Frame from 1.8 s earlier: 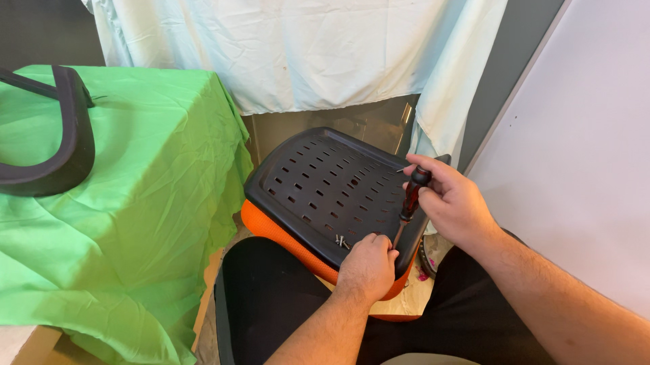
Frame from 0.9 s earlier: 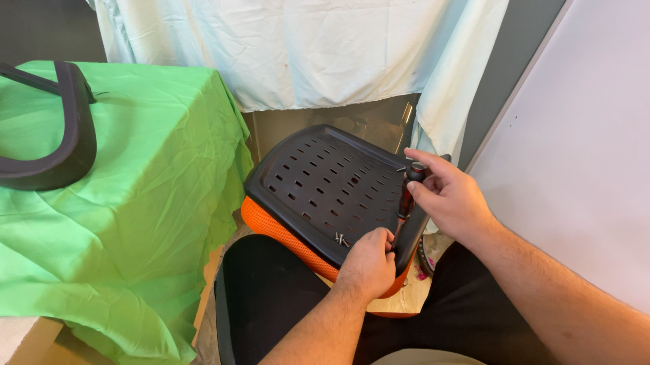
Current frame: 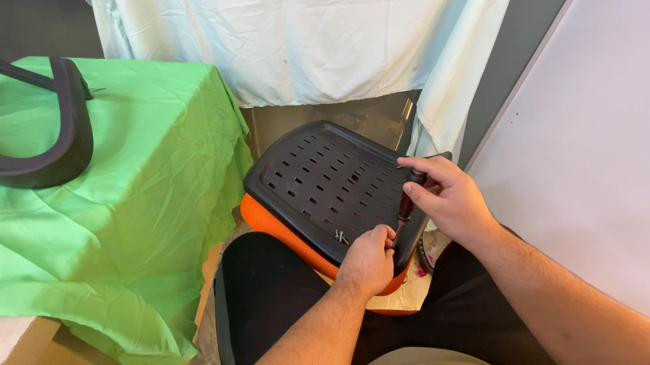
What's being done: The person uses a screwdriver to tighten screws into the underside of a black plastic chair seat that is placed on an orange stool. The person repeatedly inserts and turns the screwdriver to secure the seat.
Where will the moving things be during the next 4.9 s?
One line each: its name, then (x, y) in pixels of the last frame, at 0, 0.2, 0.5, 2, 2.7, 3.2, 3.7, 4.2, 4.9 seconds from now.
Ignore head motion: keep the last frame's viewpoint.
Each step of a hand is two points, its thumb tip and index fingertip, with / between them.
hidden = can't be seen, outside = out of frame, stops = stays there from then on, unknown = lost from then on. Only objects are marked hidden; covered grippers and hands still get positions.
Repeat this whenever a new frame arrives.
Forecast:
left hand: (392, 251)/(391, 239) (394, 252)/(387, 238) (394, 252)/(388, 239) (421, 203)/(411, 187) (418, 198)/(412, 196) (419, 198)/(405, 188) (415, 195)/(410, 188) (412, 194)/(416, 193) (415, 196)/(414, 194)
right hand: (409, 188)/(400, 164) (417, 176)/(404, 157) (425, 174)/(410, 153) (429, 175)/(408, 167) (422, 169)/(414, 169) (422, 170)/(407, 175) stops

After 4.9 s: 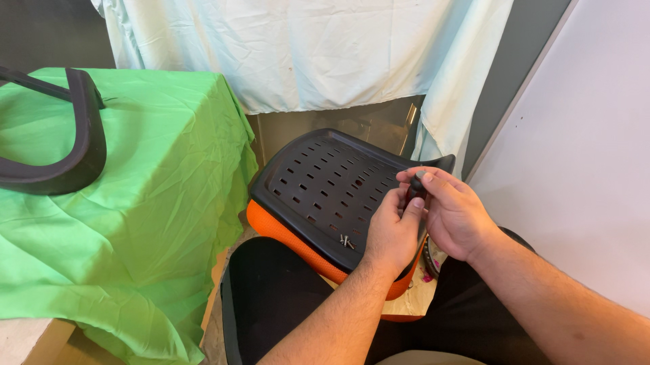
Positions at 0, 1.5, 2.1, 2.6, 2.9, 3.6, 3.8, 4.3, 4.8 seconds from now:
left hand: (419, 200)/(418, 198) (421, 197)/(417, 193) (420, 198)/(414, 192) (424, 205)/(408, 196) (423, 206)/(412, 199) (413, 197)/(419, 198) (421, 202)/(415, 199) (421, 205)/(416, 198) (418, 202)/(406, 193)

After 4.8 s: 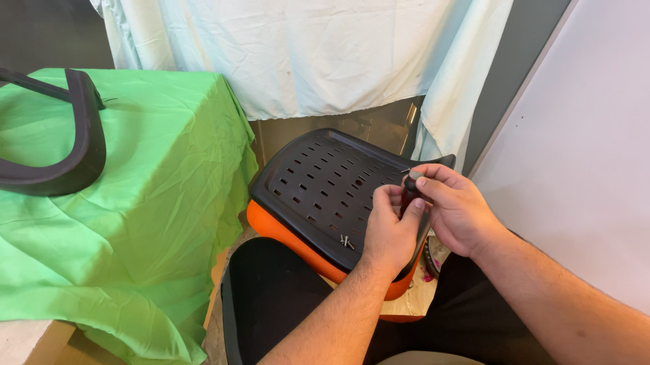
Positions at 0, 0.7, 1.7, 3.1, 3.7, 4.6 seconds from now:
left hand: (417, 202)/(404, 193) (419, 202)/(416, 193) (424, 206)/(412, 195) (420, 204)/(420, 200) (418, 203)/(417, 198) (422, 213)/(414, 204)

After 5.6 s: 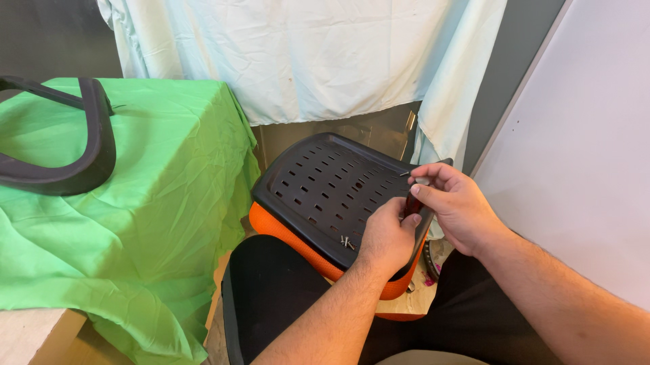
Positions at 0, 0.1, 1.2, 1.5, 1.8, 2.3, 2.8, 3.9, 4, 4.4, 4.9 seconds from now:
screwdriver with dark red and black handle: (412, 206) (410, 205) (408, 211) (413, 211) (412, 207) (403, 221) (404, 221) (403, 226) (403, 227) (402, 232) (403, 233)
left hand: (418, 217)/(410, 210) (415, 215)/(410, 209) (406, 268)/(387, 256) (370, 266)/(369, 253) (367, 262)/(366, 258) (368, 258)/(359, 240) (354, 247)/(356, 239) (364, 249)/(363, 242) (368, 252)/(368, 244) (358, 254)/(365, 248) (371, 262)/(371, 260)
right hand: (417, 187)/(410, 173) (420, 190)/(409, 176) (409, 209)/(402, 177) (412, 202)/(422, 182) (415, 195)/(424, 178) (410, 213)/(416, 198) (411, 213)/(416, 200) (411, 220)/(415, 208) (409, 221)/(413, 209) (410, 230)/(414, 218) (410, 231)/(414, 220)

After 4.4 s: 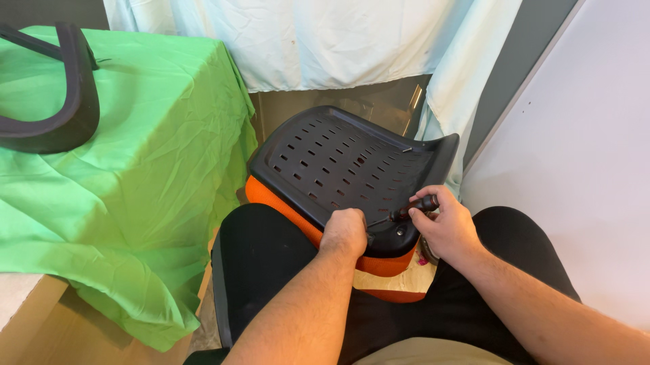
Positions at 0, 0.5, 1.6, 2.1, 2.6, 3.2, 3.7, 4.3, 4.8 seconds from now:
screwdriver with dark red and black handle: (403, 213) (403, 214) (404, 215) (405, 213) (407, 212) (406, 212) (407, 202) (408, 191) (405, 193)
left hand: (356, 234)/(363, 229) (369, 242)/(369, 241) (367, 247)/(365, 239) (373, 243)/(371, 237) (370, 248)/(371, 244) (372, 255)/(366, 253) (380, 235)/(382, 227) (379, 234)/(379, 228) (388, 236)/(380, 235)
right hand: (412, 211)/(416, 199) (411, 212)/(416, 201) (413, 213)/(418, 201) (414, 211)/(420, 199) (416, 208)/(421, 199) (415, 209)/(420, 197) (414, 191)/(421, 176) (413, 176)/(421, 158) (410, 179)/(418, 162)

